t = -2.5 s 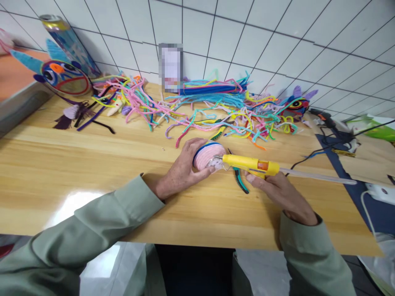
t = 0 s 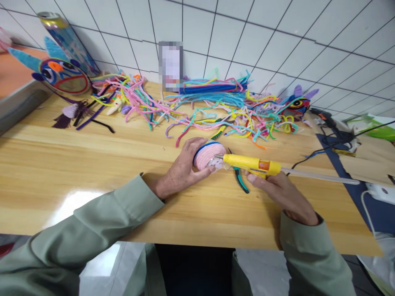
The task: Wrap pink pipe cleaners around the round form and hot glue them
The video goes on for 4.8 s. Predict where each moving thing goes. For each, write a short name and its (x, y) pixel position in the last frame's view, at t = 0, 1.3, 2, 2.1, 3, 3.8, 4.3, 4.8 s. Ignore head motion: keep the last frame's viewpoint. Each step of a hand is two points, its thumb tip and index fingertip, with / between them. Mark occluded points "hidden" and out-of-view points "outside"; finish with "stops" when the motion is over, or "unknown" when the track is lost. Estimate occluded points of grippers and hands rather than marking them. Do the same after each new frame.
right hand: (245, 176)/(251, 188) (246, 177)/(251, 188) (246, 176)/(249, 186) (246, 175)/(249, 184) (246, 175)/(245, 182) (246, 176)/(244, 179) (246, 176)/(242, 176) (247, 175)/(243, 175)

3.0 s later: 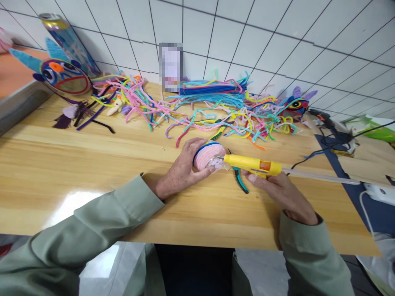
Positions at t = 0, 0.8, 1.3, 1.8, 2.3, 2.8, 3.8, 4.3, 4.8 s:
right hand: (246, 176)/(244, 182) (245, 176)/(243, 179) (245, 177)/(242, 177) (247, 175)/(242, 175) (247, 175)/(242, 174) (245, 175)/(241, 174) (245, 175)/(241, 175) (244, 175)/(241, 177) (244, 176)/(241, 180)

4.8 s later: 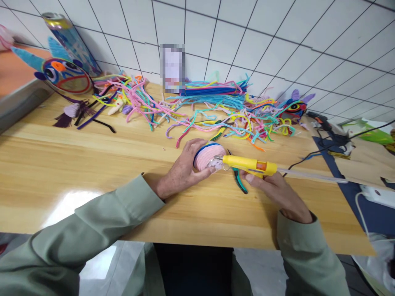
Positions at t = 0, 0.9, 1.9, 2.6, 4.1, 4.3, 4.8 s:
yellow hot glue gun: (252, 166) (318, 165) (305, 155) (306, 153) (308, 156) stops
right hand: (244, 176)/(241, 181) (305, 171)/(300, 175) (297, 157)/(296, 157) (299, 157)/(298, 161) (266, 142)/(264, 140) (263, 141)/(260, 140) (244, 133)/(242, 136)

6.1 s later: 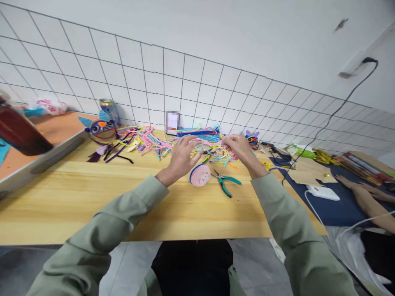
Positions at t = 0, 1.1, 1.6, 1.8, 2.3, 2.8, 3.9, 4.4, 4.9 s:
pink pipe cleaner: (213, 141) (207, 144) (211, 143) (213, 148) (222, 165) (227, 181) (224, 185) (231, 194) (237, 193)
left hand: (201, 150)/(202, 143) (200, 147)/(199, 149) (206, 148)/(199, 155) (206, 154)/(203, 162) (211, 184)/(208, 192) (213, 204)/(213, 214) (206, 210)/(204, 220) (220, 236)/(215, 249) (237, 244)/(223, 252)
right hand: (222, 139)/(223, 146) (212, 138)/(215, 148) (218, 130)/(213, 139) (226, 131)/(222, 140) (240, 136)/(238, 143) (246, 140)/(248, 149) (241, 155)/(241, 161) (235, 159)/(240, 165) (235, 147)/(240, 155)

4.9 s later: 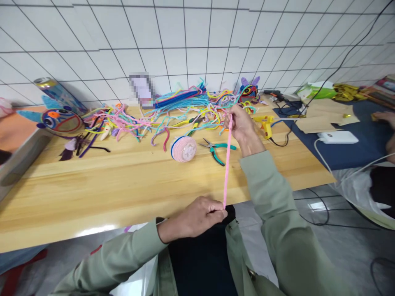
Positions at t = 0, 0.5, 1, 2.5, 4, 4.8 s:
pink pipe cleaner: (228, 162) (221, 163) (219, 168) (219, 168) (204, 142) (217, 149)
left hand: (228, 214)/(213, 223) (215, 211)/(205, 220) (213, 212)/(207, 220) (199, 183)/(192, 192) (191, 151)/(182, 133) (191, 158)/(181, 138)
right hand: (224, 105)/(231, 114) (226, 121)/(230, 128) (224, 129)/(224, 135) (196, 173)/(199, 176) (202, 141)/(203, 144) (194, 143)/(197, 145)

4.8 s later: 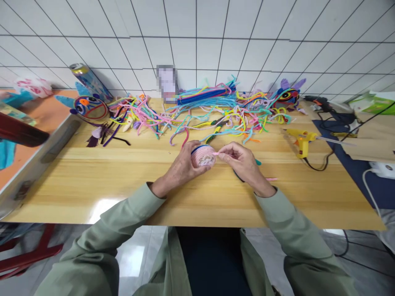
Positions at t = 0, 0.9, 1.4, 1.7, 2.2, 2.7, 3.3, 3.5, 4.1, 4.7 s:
round form wrapped in pink and blue pipe cleaners: (203, 157) (212, 156) (212, 156) (212, 157) (211, 156) (211, 157) (209, 155) stops
pink pipe cleaner: (241, 164) (229, 156) (231, 156) (230, 156) (230, 156) (235, 159) (237, 160) (237, 160) (250, 162) (251, 163)
left hand: (208, 166)/(201, 143) (219, 167)/(215, 145) (218, 166)/(216, 145) (211, 157)/(216, 145) (213, 157)/(215, 146) (211, 157)/(214, 145) (209, 155)/(210, 144) (210, 155)/(210, 144) (209, 153)/(208, 143) (201, 151)/(207, 143)
right hand: (216, 154)/(218, 154) (218, 155)/(217, 158) (218, 155)/(218, 158) (217, 155)/(218, 158) (219, 154)/(219, 155) (221, 154)/(219, 155) (220, 156)/(212, 152) (220, 158)/(212, 152) (215, 164)/(205, 151) (215, 163)/(206, 152)

